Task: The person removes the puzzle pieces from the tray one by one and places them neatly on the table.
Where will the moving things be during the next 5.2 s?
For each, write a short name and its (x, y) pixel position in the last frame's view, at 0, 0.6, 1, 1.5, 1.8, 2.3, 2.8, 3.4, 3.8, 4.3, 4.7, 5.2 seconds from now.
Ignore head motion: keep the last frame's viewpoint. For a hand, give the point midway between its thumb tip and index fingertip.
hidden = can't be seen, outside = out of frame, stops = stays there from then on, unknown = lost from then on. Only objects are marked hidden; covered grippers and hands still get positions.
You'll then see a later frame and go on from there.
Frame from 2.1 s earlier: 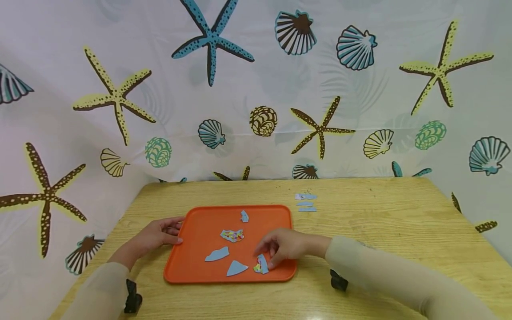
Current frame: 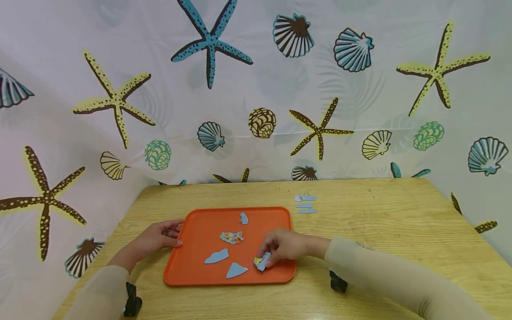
light blue puzzle piece with yellow patch: (262, 261) (268, 251) (277, 240) (289, 230) (298, 223) (310, 216) stops
right hand: (249, 251) (253, 242) (261, 233) (272, 223) (280, 217) (291, 210) stops

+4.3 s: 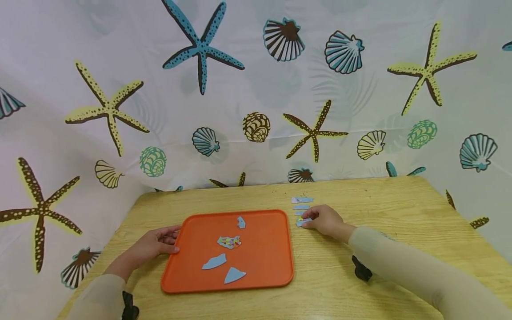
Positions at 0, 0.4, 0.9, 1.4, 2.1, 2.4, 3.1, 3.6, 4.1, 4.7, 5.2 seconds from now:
right hand: (285, 215) (284, 215) (284, 215) (285, 216) (284, 209) (280, 211) (259, 226) (242, 244) (228, 255) (221, 261) (218, 264)

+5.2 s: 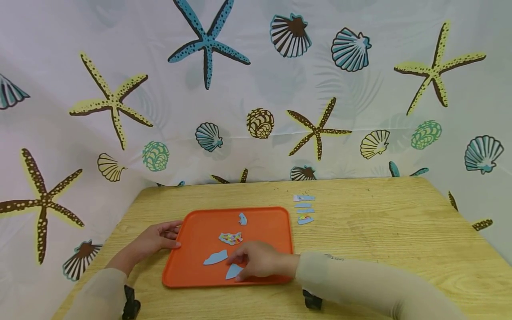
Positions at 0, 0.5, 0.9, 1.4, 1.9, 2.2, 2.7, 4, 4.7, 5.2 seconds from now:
triangular light blue puzzle piece: (234, 271) (234, 272) (235, 271) (236, 266) (242, 261) (250, 256) (264, 249) (302, 230) (306, 230) (306, 229)
right hand: (220, 260) (220, 262) (222, 261) (223, 256) (228, 251) (235, 247) (248, 239) (283, 223) (286, 222) (287, 222)

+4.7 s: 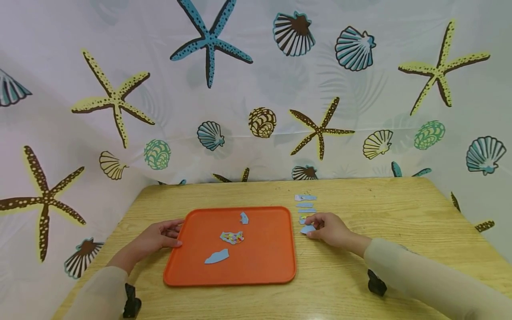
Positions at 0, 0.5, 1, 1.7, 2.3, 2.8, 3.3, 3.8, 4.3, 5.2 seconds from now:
right hand: (288, 222) (288, 221) (289, 222) (289, 223) (289, 222) (288, 222) (285, 216) (269, 218) (243, 232) (218, 245)

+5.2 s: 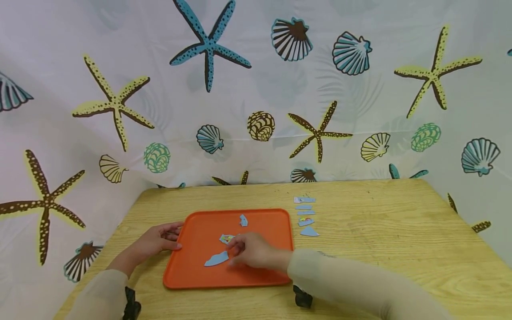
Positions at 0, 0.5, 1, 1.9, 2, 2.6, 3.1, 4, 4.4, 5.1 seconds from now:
elongated light blue puzzle piece: (217, 259) (217, 259) (216, 259) (215, 260) (215, 260) (223, 257) (238, 253) (271, 239) (285, 236) (305, 239)
right hand: (217, 247) (212, 248) (211, 247) (213, 249) (212, 248) (219, 245) (232, 242) (261, 231) (274, 228) (292, 230)

